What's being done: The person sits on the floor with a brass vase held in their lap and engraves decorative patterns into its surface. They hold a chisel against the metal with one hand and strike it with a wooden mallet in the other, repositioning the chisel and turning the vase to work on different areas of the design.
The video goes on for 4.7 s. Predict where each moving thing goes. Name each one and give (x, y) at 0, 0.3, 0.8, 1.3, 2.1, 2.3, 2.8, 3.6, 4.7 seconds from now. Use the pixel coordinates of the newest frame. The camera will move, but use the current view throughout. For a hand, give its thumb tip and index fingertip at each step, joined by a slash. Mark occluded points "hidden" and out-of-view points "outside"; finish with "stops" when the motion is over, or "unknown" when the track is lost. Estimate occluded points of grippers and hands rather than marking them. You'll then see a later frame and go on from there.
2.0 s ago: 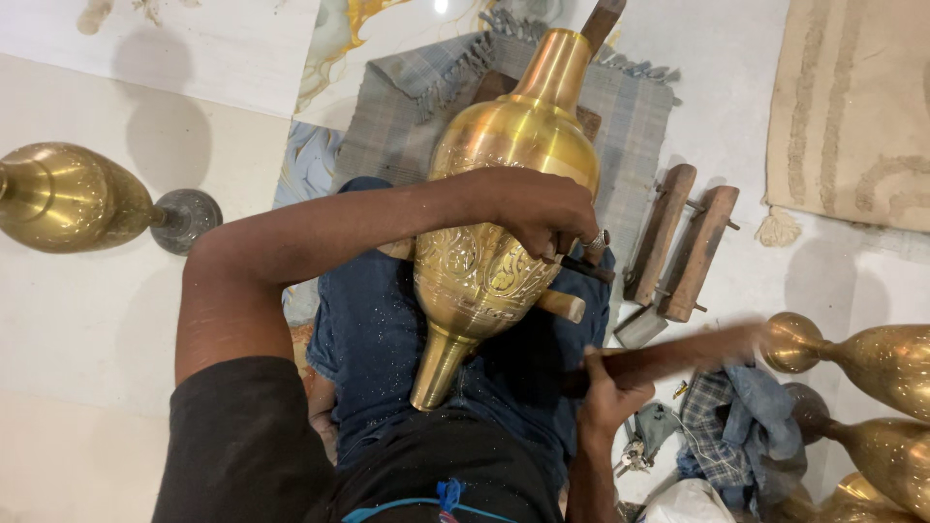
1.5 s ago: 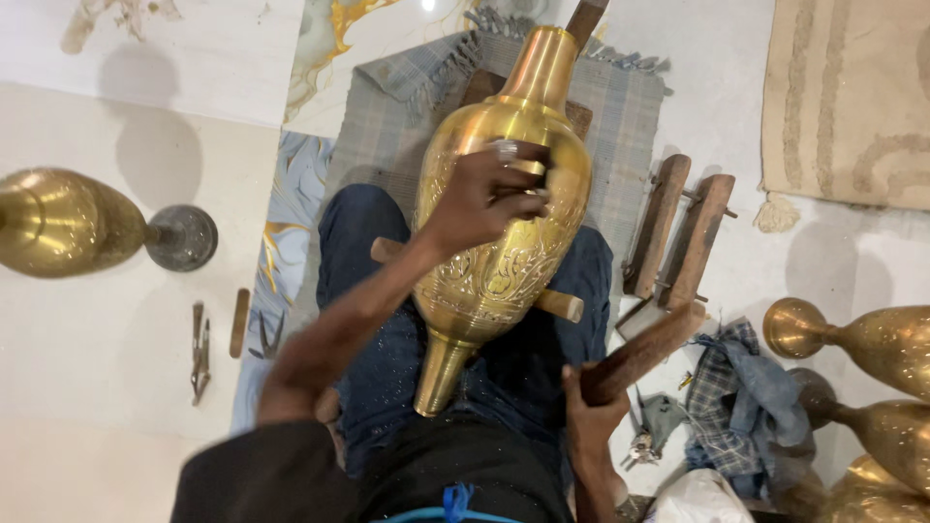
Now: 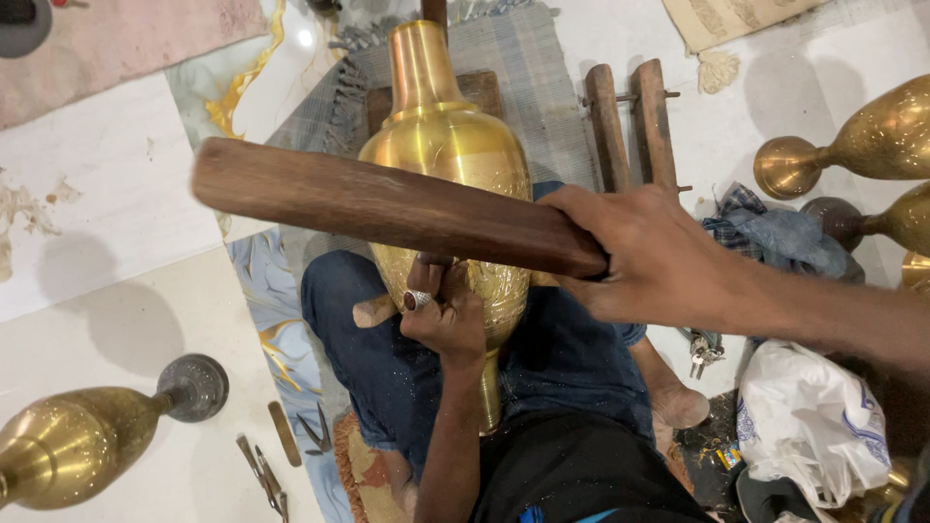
small dark metal chisel: (436, 260) hidden hidden hidden hidden hidden (415, 275) hidden hidden
wooden stick mallet: (400, 208) (408, 230) (428, 232) (402, 223) (416, 220) (412, 219) (473, 216) (390, 303) (434, 269)
left hand: (456, 259)/(439, 243) (449, 260)/(444, 245) (448, 261)/(440, 243) (447, 264)/(442, 235) (444, 275)/(447, 237) (445, 277)/(450, 241) (448, 279)/(442, 267) (460, 300)/(447, 289) (443, 299)/(443, 272)
right hand: (560, 276)/(533, 210) (567, 261)/(546, 219) (577, 255)/(535, 198) (580, 253)/(542, 210) (578, 259)/(543, 187) (580, 264)/(556, 203) (562, 298)/(560, 253) (573, 299)/(550, 274) (587, 297)/(556, 248)

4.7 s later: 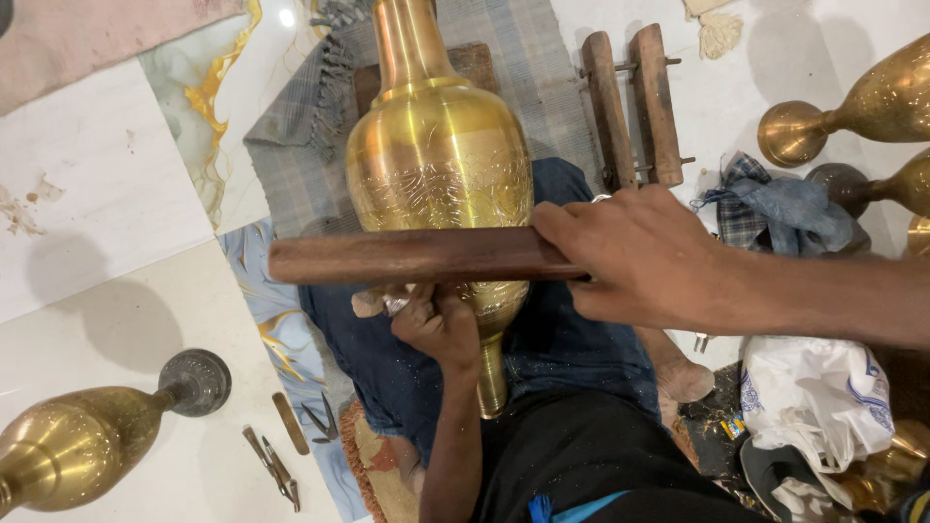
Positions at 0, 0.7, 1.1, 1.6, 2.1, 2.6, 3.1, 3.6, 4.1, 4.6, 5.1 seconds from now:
wooden stick mallet: (432, 256) (441, 274) (403, 279) (414, 259) (370, 297) (396, 294) (396, 292) (402, 293) (378, 301) (411, 288) (391, 287)
left hand: (441, 286)/(441, 258) (472, 277)/(450, 270) (460, 276)/(450, 269) (443, 280)/(443, 269) (456, 278)/(450, 275) (463, 271)/(452, 264) (455, 276)/(450, 270) (457, 275)/(448, 269) (454, 280)/(449, 274) (448, 283)/(454, 285) (454, 281)/(446, 268)
right hand: (590, 279)/(556, 229) (586, 268)/(578, 235) (569, 265)/(539, 234) (582, 259)/(537, 218) (535, 282)/(498, 221) (531, 270)/(513, 235) (514, 274)/(524, 239) (528, 269)/(527, 239) (534, 274)/(493, 239) (539, 261)/(519, 230) (521, 265)/(502, 231)

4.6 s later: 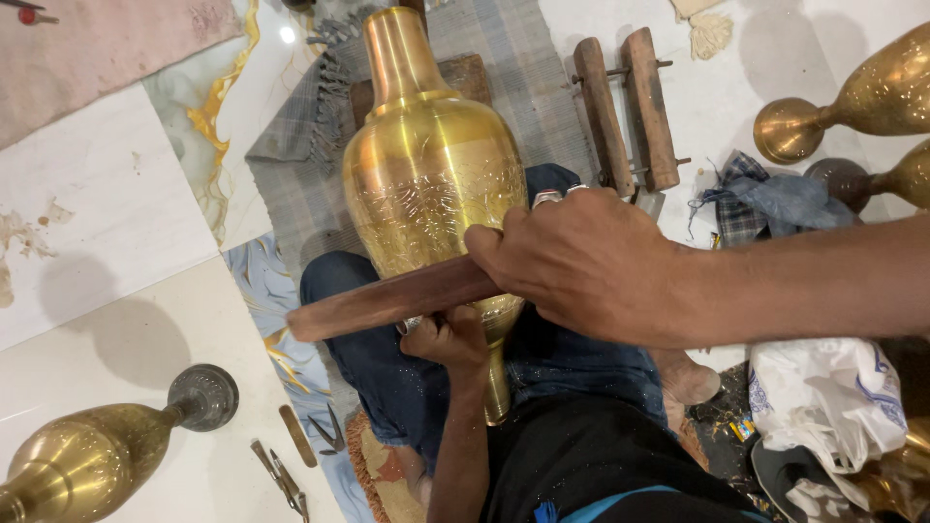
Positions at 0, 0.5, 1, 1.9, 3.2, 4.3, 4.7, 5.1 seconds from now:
small dark metal chisel: hidden hidden hidden hidden hidden (324, 320) (317, 351) (310, 330)
wooden stick mallet: (407, 296) (386, 296) (349, 303) (323, 307) (378, 297) (519, 128) (600, 248) (590, 241)
left hand: (445, 291)/(452, 292) (452, 289)/(443, 276) (452, 292)/(451, 292) (454, 289)/(452, 295) (445, 291)/(447, 288) (363, 308)/(327, 305) (337, 342)/(308, 340) (343, 333)/(314, 311)
right hand: (532, 266)/(511, 237) (513, 270)/(493, 237) (520, 269)/(486, 239) (504, 295)/(478, 242) (525, 276)/(498, 241) (564, 230)/(580, 186) (579, 310)/(584, 301) (578, 302)/(580, 291)

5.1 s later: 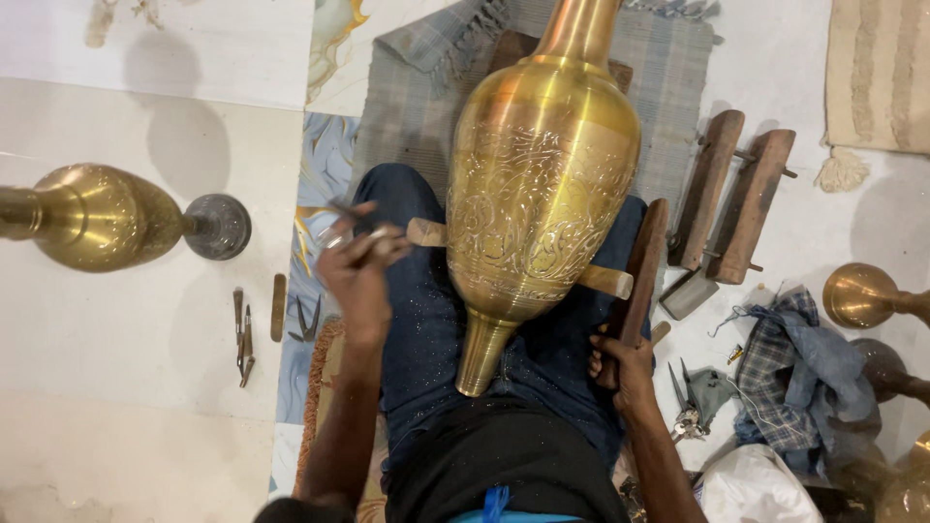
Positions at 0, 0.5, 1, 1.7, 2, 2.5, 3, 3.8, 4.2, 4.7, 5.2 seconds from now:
small dark metal chisel: (360, 221) (560, 222) (560, 236) (566, 248) (566, 249) (568, 251) (563, 248) (576, 254) stops
wooden stick mallet: (636, 291) (663, 319) (659, 290) (634, 243) (670, 238) (711, 251) (629, 248) (655, 279) (628, 266) (629, 261) (643, 267)
left hand: (387, 240)/(373, 207) (513, 227)/(567, 206) (518, 248)/(571, 221) (515, 247)/(557, 240) (519, 248)/(581, 231) (522, 248)/(569, 239) (525, 246)/(582, 239) (523, 248)/(590, 237) (526, 257)/(574, 243) (528, 264)/(565, 246) (526, 255)/(558, 248)
right hand: (594, 336)/(600, 329) (589, 376)/(605, 371) (611, 363)/(633, 351) (656, 336)/(675, 326) (645, 323)/(664, 309) (629, 319)/(650, 310) (627, 350)/(649, 335) (608, 356)/(630, 344) (628, 346)/(651, 337) (621, 340)/(642, 326) (620, 343)/(639, 337)

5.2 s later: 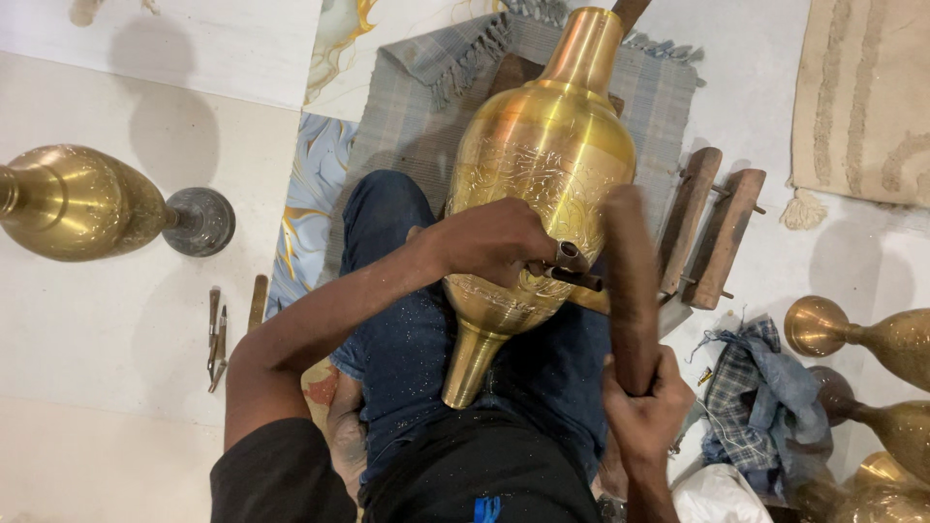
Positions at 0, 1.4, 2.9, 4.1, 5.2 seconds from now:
small dark metal chisel: (571, 278) (572, 277) (563, 275) (548, 262) (555, 262)
wooden stick mallet: (632, 291) (664, 294) (614, 292) (605, 290) (604, 269)
left hand: (523, 272)/(555, 267) (520, 269)/(557, 263) (518, 270)/(583, 262) (513, 262)/(570, 249) (511, 263)/(577, 248)
right hand: (607, 362)/(625, 357) (609, 360)/(631, 358) (600, 359)/(623, 346) (623, 353)/(641, 348) (624, 341)/(644, 329)

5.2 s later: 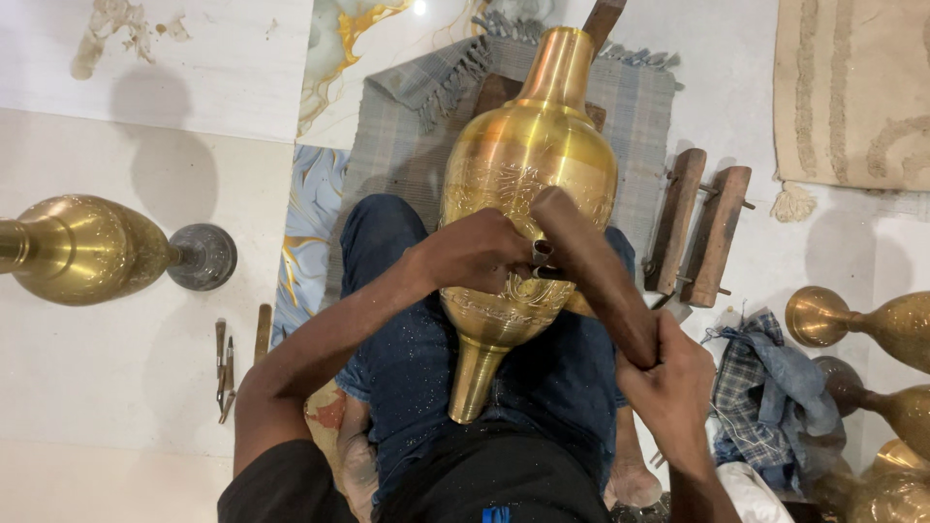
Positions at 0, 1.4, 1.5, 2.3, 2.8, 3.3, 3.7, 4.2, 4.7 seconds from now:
wooden stick mallet: (597, 276) (618, 281) (670, 289) (673, 298) (663, 301) (631, 313) (616, 313) (630, 323) (672, 358)
right hand: (622, 346)/(641, 333) (608, 346)/(625, 335) (609, 343)/(629, 336) (605, 345)/(624, 338) (610, 355)/(624, 349) (615, 372)/(629, 365) (617, 367)/(631, 355) (617, 374)/(634, 369) (620, 368)/(637, 363)

